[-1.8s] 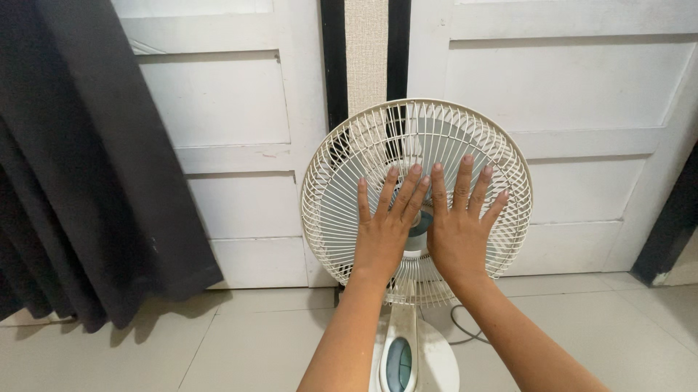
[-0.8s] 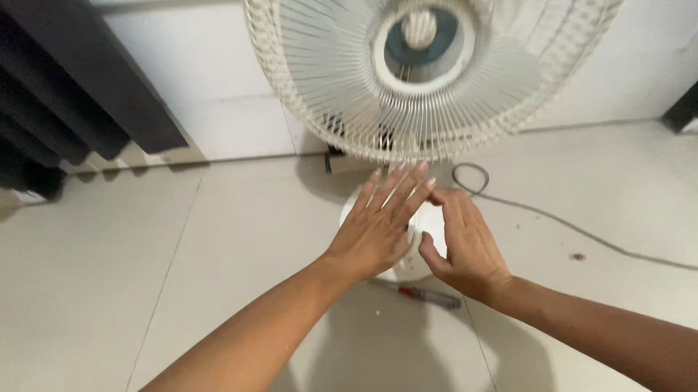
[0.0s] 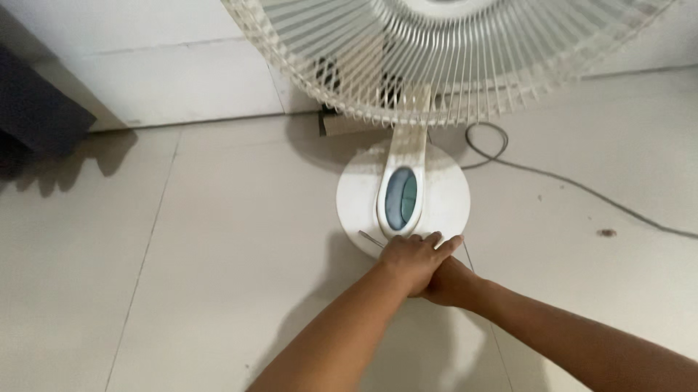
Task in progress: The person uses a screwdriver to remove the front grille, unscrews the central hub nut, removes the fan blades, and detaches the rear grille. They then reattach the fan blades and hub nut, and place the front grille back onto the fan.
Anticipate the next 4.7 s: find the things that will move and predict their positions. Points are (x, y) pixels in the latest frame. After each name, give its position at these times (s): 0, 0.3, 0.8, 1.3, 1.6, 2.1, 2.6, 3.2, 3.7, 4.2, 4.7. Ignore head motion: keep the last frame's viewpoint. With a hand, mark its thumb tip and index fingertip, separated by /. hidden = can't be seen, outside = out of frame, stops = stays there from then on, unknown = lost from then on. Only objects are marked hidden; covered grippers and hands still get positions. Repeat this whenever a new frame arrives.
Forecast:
red-handled screwdriver: (376, 242) (368, 154) outside (338, 111) (314, 115) (280, 98) (252, 102) (241, 132) (307, 150) (375, 185) (363, 161)
white wire front grille: (447, 33) (447, 33) outside outside outside outside outside outside outside outside outside
white fan body with rear grille: (412, 103) (412, 103) (413, 3) outside outside outside outside outside outside outside outside
left hand: (420, 278)/(458, 236) (480, 182)/(534, 111) outside outside outside outside outside outside outside outside/(288, 1) (206, 13)/(278, 0)
right hand: (413, 288)/(410, 276) (452, 189)/(435, 174) outside (396, 125)/(365, 137) (331, 143)/(316, 123) (299, 105)/(294, 102) (257, 122)/(253, 107) (208, 163)/(218, 124) (318, 173)/(307, 157) (377, 203)/(377, 183) (365, 182)/(364, 164)

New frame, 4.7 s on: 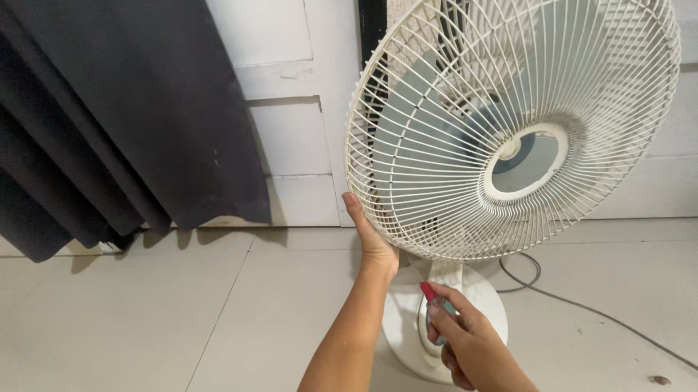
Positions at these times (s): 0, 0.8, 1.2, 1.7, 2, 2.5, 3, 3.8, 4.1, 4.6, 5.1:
red-handled screwdriver: (430, 293) (390, 295) (411, 298) (484, 303) (490, 296) (486, 287) (483, 283) (476, 288) (483, 285) (470, 288) (561, 316)
white wire front grille: (515, 128) (503, 149) (506, 143) (510, 135) (508, 141) (513, 141) (512, 144) (504, 141) (501, 146) stops
left hand: (344, 199)/(375, 182) (340, 202)/(373, 186) (341, 200)/(376, 185) (375, 223)/(412, 199) (393, 230)/(433, 207) (405, 230)/(444, 218) (403, 228)/(440, 212) (396, 230)/(439, 214) (401, 228)/(440, 213) (402, 230)/(436, 221) (388, 236)/(408, 217)
right hand: (430, 308)/(427, 293) (377, 301)/(392, 290) (406, 318)/(413, 300) (488, 313)/(481, 306) (492, 306)/(485, 295) (486, 299)/(484, 282) (486, 292)/(482, 298) (472, 301)/(485, 307) (480, 292)/(488, 305) (477, 311)/(478, 289) (549, 334)/(558, 324)

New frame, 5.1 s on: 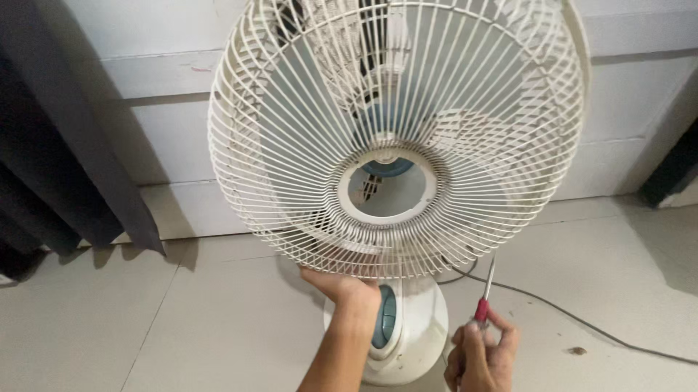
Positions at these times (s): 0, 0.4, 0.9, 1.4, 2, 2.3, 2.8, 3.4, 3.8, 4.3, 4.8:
red-handled screwdriver: (482, 310) (464, 304) outside (526, 361) outside (520, 353) (461, 134) (411, 136) (412, 125) (452, 122) (459, 144)
white wire front grille: (393, 147) (414, 168) (395, 191) outside outside (369, 351) (369, 351) (369, 351) (369, 351) hidden hidden
white hub nut: (384, 149) (384, 149) (384, 149) (384, 149) (384, 149) (384, 149) (384, 149) (390, 138) (394, 136) (407, 133) (400, 136)
blue-grey fan blades: (385, 139) (385, 139) (385, 139) (385, 139) (385, 139) (385, 139) (385, 139) (393, 130) (395, 129) stops
left hand: (298, 248)/(324, 222) (256, 241)/(282, 220) (247, 235)/(273, 218) (269, 308)/(271, 310) outside (290, 358)/(267, 349) (352, 159)/(286, 104) (387, 171)/(387, 70) (391, 168)/(377, 69) (401, 177)/(392, 64) (399, 183)/(383, 64)
right hand: (471, 331)/(480, 319) (465, 309)/(460, 300) (477, 345)/(457, 346) (549, 330)/(487, 349) outside (497, 373)/(508, 360) (441, 169)/(447, 151) (381, 154)/(410, 143) (389, 155)/(421, 142) (400, 133)/(426, 148) (412, 153)/(417, 171)

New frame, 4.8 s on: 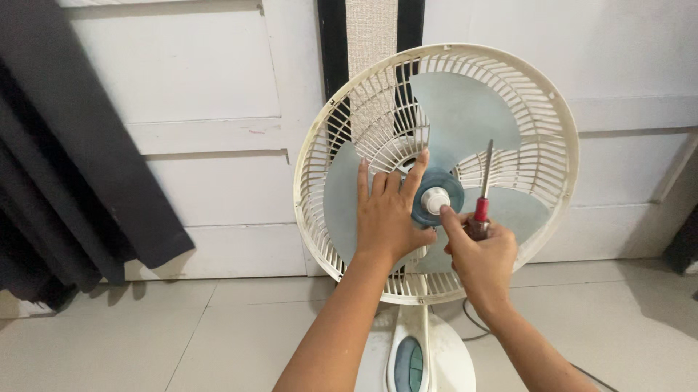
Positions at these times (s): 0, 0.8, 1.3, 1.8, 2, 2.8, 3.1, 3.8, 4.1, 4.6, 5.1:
red-handled screwdriver: (481, 209) (457, 218) (456, 212) (449, 214) (455, 215) (449, 198) (427, 206) (443, 189) (472, 203) (478, 215) (478, 218)
right hand: (443, 214)/(446, 228) (432, 234)/(441, 188) (438, 229)/(439, 195) (434, 232)/(437, 201) (439, 231)/(447, 195) (426, 204)/(460, 196) (429, 222)/(441, 200) (424, 204)/(446, 200) (438, 206)/(455, 196) (455, 231)/(462, 197) (445, 228)/(450, 218)

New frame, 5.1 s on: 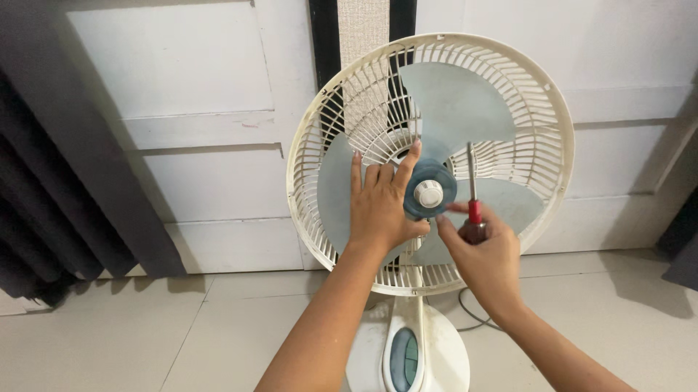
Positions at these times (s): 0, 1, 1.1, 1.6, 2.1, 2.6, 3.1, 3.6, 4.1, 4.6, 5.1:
red-handled screwdriver: (474, 210) (440, 200) (459, 191) (461, 192) (461, 184) (458, 190) (454, 186) (453, 193) (450, 177) (418, 184) (426, 188)
right hand: (442, 220)/(447, 210) (435, 218)/(419, 194) (449, 207)/(439, 177) (452, 207)/(444, 171) (433, 185)/(438, 213) (431, 202)/(441, 183) (426, 196)/(450, 186) (423, 210)/(450, 202) (421, 203)/(445, 192) (418, 200)/(430, 186) (413, 202)/(438, 192)

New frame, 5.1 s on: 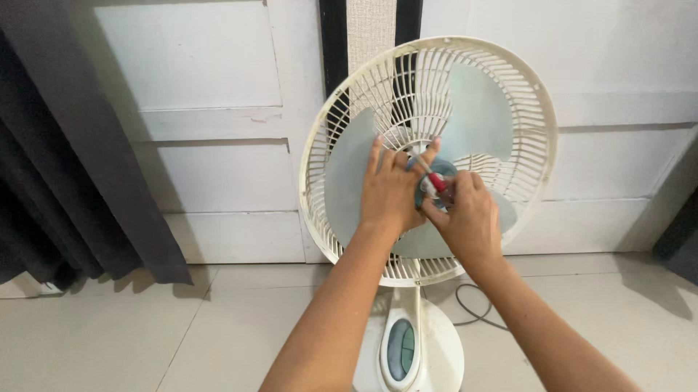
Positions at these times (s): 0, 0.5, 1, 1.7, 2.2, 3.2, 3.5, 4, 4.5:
red-handled screwdriver: (436, 182) (468, 198) (460, 207) (470, 220) (456, 240) (482, 315) (532, 249) (528, 202) (529, 214)
white hub nut: (432, 187) (439, 185) (437, 186) (438, 223) (435, 244) hidden hidden hidden hidden
blue-grey fan blades: (433, 182) (437, 182) (436, 181) (436, 181) (431, 185) (431, 185) (433, 175) (423, 177) (416, 183)
left hand: (421, 215)/(434, 139) (436, 217)/(429, 138) (425, 216)/(426, 138) (438, 219)/(425, 137) (433, 238)/(426, 156) (423, 345)/(426, 285) (412, 243)/(392, 182) (435, 259)/(398, 184) (418, 244)/(372, 172)
right hand: (424, 195)/(448, 186) (443, 215)/(444, 223) (448, 229)/(448, 196) (454, 233)/(459, 190) (437, 261)/(423, 232) (476, 347)/(468, 315) (507, 273)/(496, 251) (500, 233)/(492, 199) (502, 246)/(491, 221)

